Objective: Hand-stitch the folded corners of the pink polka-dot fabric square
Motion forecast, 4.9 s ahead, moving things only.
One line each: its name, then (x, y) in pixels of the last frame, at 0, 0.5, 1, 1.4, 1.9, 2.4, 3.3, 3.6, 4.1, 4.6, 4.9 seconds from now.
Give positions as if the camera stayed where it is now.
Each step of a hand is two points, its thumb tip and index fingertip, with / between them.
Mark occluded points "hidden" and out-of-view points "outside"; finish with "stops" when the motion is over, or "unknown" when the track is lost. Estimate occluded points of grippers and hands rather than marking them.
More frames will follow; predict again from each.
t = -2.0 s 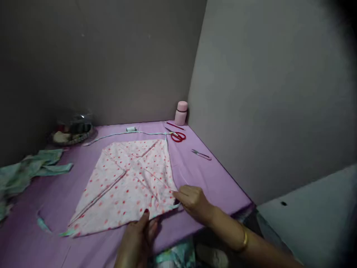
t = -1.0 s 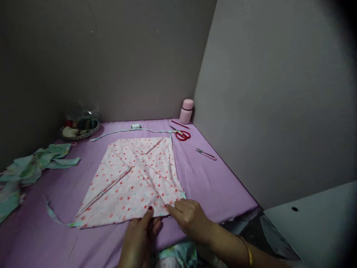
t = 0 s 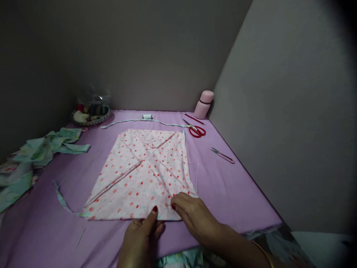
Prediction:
needle with white thread: (173, 203) (165, 208) (165, 208) (164, 208) stops
left hand: (158, 209)/(154, 214) (161, 206)/(153, 221) (162, 207)/(153, 224) (162, 208)/(160, 213) (162, 207)/(153, 222) (162, 206)/(155, 222) (161, 208)/(153, 226) (163, 208)/(153, 227) (164, 209)/(160, 221) (160, 207)/(154, 224) (159, 207)/(154, 222)
right hand: (175, 205)/(172, 209) (172, 209)/(167, 216) (173, 210)/(174, 220) (171, 211)/(171, 215) (170, 209)/(164, 213) (168, 208)/(164, 214) (168, 210)/(169, 217) (166, 209)/(168, 216) (165, 213)/(165, 216) (166, 209)/(162, 216) (167, 209)/(162, 215)

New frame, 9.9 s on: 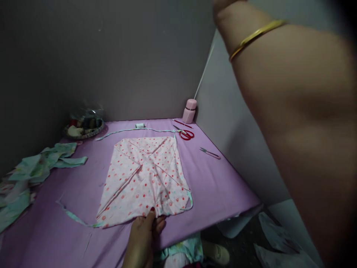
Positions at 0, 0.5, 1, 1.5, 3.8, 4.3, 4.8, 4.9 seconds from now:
needle with white thread: hidden hidden hidden hidden hidden (197, 50) (202, 62) (201, 71)
left hand: (155, 209)/(153, 215) (157, 209)/(159, 213) (155, 210)/(152, 214) (152, 212)/(148, 214) (155, 165)/(160, 168) (152, 156)/(149, 163) (141, 167)/(143, 166) (141, 162)/(144, 160)

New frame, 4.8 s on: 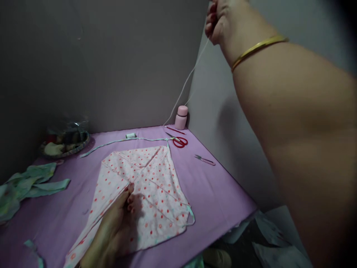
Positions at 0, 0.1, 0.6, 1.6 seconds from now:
needle with white thread: (191, 72) (192, 82) (176, 125) (141, 218)
left hand: (134, 186)/(136, 185) (134, 181)/(137, 178) (128, 252)/(141, 228) (116, 262)/(118, 256)
right hand: outside/(218, 1) (201, 33)/(197, 40) (185, 242)/(181, 238) (142, 216)/(141, 222)

